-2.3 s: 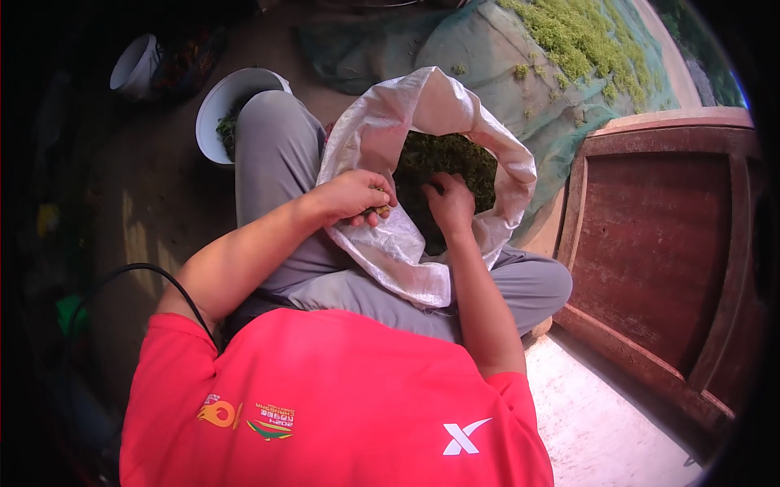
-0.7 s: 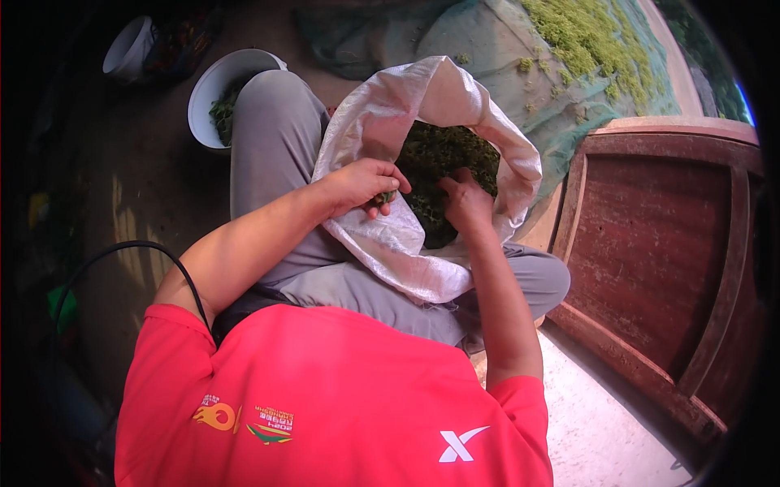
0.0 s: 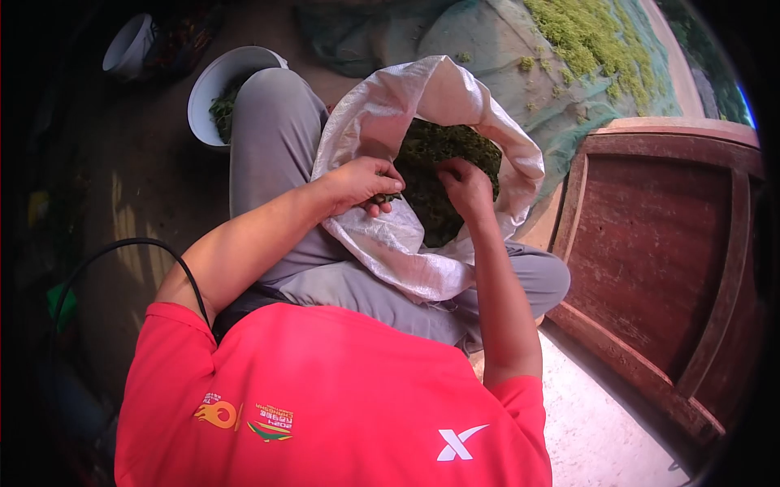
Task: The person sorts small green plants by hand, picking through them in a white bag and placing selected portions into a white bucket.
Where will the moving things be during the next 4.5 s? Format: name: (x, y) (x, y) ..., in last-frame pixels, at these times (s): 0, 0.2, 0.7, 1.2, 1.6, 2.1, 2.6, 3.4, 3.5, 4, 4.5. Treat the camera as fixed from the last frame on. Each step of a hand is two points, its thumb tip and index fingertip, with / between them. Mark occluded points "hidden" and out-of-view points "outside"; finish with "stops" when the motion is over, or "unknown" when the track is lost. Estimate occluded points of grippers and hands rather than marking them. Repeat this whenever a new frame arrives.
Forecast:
left hand: (401, 184)/(400, 187) (394, 188)/(398, 190) (399, 184)/(402, 186) (395, 187)/(400, 188) (395, 188)/(402, 191) (401, 176)/(401, 185) (389, 168)/(390, 181) (405, 180)/(404, 181) (403, 177)/(402, 180) (396, 186)/(393, 185) (403, 188)/(405, 187)
right hand: (432, 176)/(431, 169) (436, 169)/(436, 171) (435, 181)/(436, 178) (441, 173)/(439, 170) (433, 167)/(431, 166) (412, 178)/(409, 171) (416, 184)/(416, 178) (408, 198)/(413, 197) (408, 200)/(412, 197) (450, 150)/(455, 138) (454, 154)/(456, 150)

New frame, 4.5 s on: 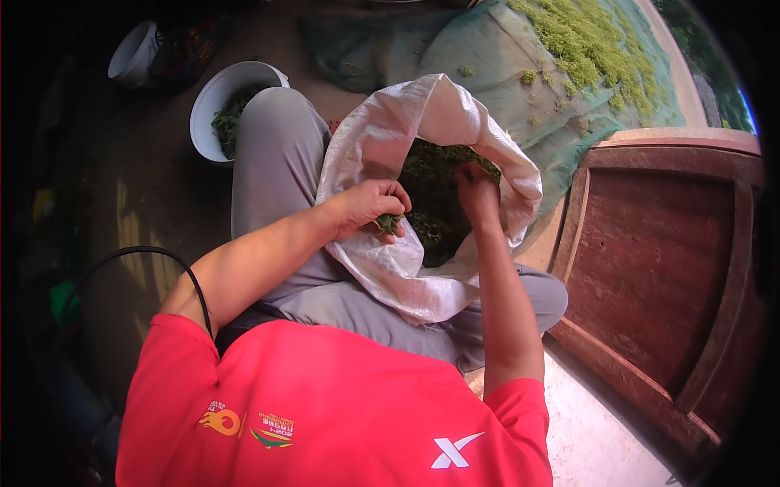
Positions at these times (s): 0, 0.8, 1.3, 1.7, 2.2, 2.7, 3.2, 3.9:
left hand: (403, 210)/(405, 208) (403, 212)/(405, 211) (404, 211)/(407, 209) (414, 212)/(417, 212) (407, 198)/(413, 196) (393, 196)/(404, 189) (407, 197)/(406, 195) (395, 210)/(401, 201)
right hand: (456, 173)/(458, 169) (439, 172)/(445, 161) (459, 174)/(461, 171) (440, 203)/(444, 195) (414, 224)/(416, 212) (467, 192)/(465, 188) (430, 209)/(422, 196) (488, 211)/(490, 203)

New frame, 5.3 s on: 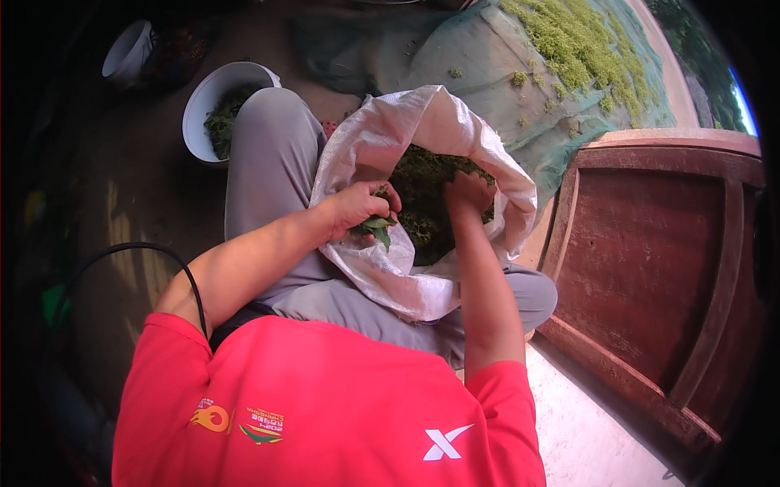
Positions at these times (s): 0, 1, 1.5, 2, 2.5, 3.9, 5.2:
left hand: (388, 214)/(396, 208) (398, 205)/(396, 210) (396, 215)/(397, 220) (395, 214)/(394, 219) (399, 214)/(398, 218) (397, 198)/(398, 196) (404, 199)/(409, 194)
right hand: (449, 184)/(458, 181) (450, 194)/(461, 182) (455, 178)/(466, 167) (451, 175)/(463, 159) (460, 176)/(465, 165) (428, 245)/(430, 236) (412, 230)/(413, 211)

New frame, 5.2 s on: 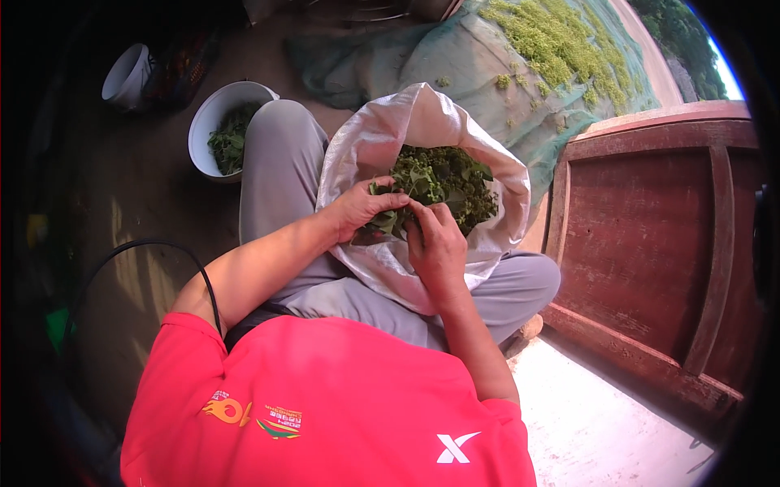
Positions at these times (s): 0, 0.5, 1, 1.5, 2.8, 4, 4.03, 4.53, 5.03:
handful of green leaves: (386, 218) (386, 222) (371, 203) (232, 107) hidden hidden hidden hidden hidden
leafy green sprig: hidden hidden (406, 202) (416, 208) (381, 221) (370, 206) (370, 206) (372, 212) (366, 218)
cluster of green peppercorns: hidden hidden hidden (413, 211) (418, 230) (410, 218) (409, 224) (413, 247) (408, 253)
left hand: (406, 197)/(410, 192) (403, 208)/(405, 203) (391, 181)/(395, 181) (240, 95)/(230, 93) (412, 195)/(414, 196) (390, 165)/(391, 170) (395, 167)/(394, 173) (406, 184)/(396, 194) (402, 182)/(390, 189)
right hand: (416, 224)/(416, 205) (429, 203)/(427, 188) (435, 207)/(437, 198) (444, 209)/(449, 202) (434, 212)/(433, 211) (433, 207)/(429, 202) (426, 207)/(423, 201) (416, 214)/(420, 211) (411, 208)/(419, 199)

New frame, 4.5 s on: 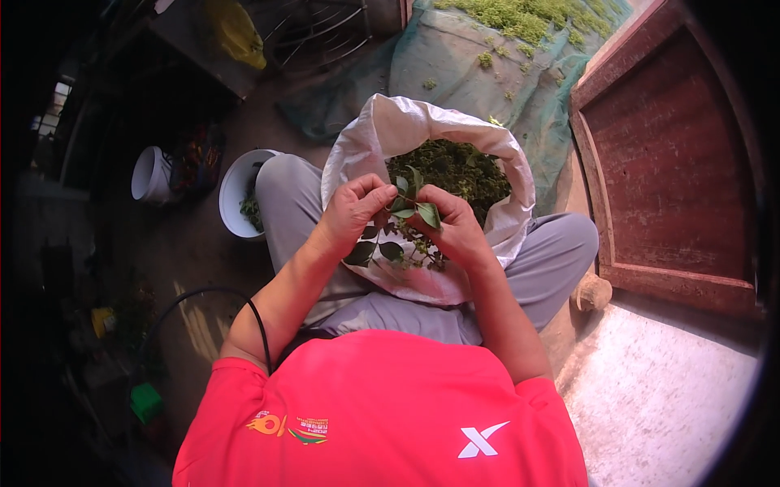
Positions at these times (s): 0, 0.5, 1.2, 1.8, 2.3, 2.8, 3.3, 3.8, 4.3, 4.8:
leafy green sprig: (389, 226) (386, 234) (382, 236) (314, 179) (304, 134) (304, 134) (304, 134) (329, 149) (294, 113) hidden
cluster of green peppercorns: (420, 245) (417, 252) (422, 247) (437, 229) (423, 236) (439, 247) (455, 245) (450, 246) (453, 245) (441, 196)
left hand: (391, 190)/(387, 201) (389, 189)/(382, 200) (392, 192)/(385, 207) (282, 143)/(288, 151) (370, 179)/(367, 163) (296, 154)/(298, 154) (301, 158)/(300, 155) (322, 185)/(326, 182) (305, 154)/(302, 146) (283, 165)/(282, 153)
right hand: (412, 213)/(416, 210) (405, 209)/(410, 199) (403, 221)/(403, 217) (430, 194)/(426, 197) (418, 195)/(415, 198) (425, 204)/(418, 205) (444, 211)/(440, 213) (446, 220)/(442, 228) (444, 211)/(440, 215) (444, 161)/(429, 159)

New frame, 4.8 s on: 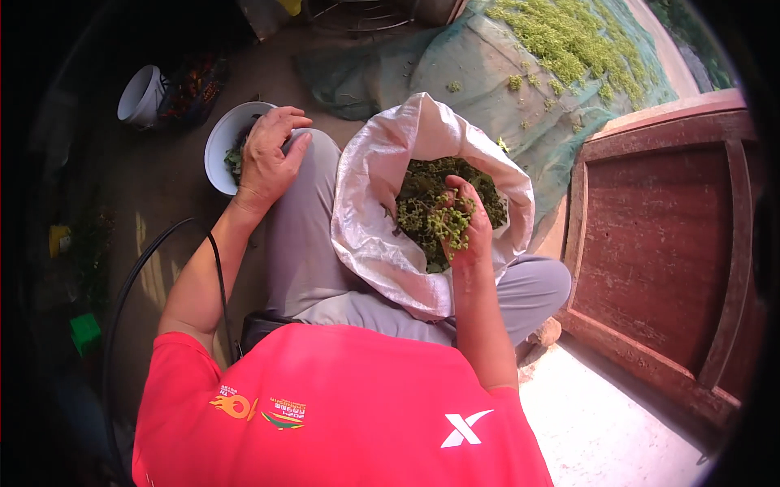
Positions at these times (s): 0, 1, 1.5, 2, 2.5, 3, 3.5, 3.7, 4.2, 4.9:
cluster of green peppercorns: (450, 220) (429, 240) (427, 239) (420, 250) (430, 244) (524, 183) hidden hidden hidden hidden
small twig bits: hidden hidden hidden hidden (405, 221) (390, 211) (371, 230) (372, 232) hidden hidden
green peppercorn sprig: hidden hidden hidden hidden hidden hidden hidden (431, 221) (432, 236) (438, 236)
left hand: (301, 138)/(304, 126) (422, 223)/(423, 220) (420, 228)/(419, 225) (411, 210)/(409, 217) (402, 197)/(403, 207) (384, 193)/(385, 201) (390, 214)/(399, 214) (391, 218)/(399, 217) (423, 209)/(428, 203) (429, 198)/(425, 193)
right hand: (465, 188)/(449, 180) (419, 247)/(426, 224) (429, 231)/(428, 233) (428, 241)/(419, 238) (454, 238)/(456, 230) (563, 171)/(535, 154) (467, 187)/(481, 185) (462, 187)/(462, 185) (455, 227)/(455, 224) (477, 229)/(468, 221)

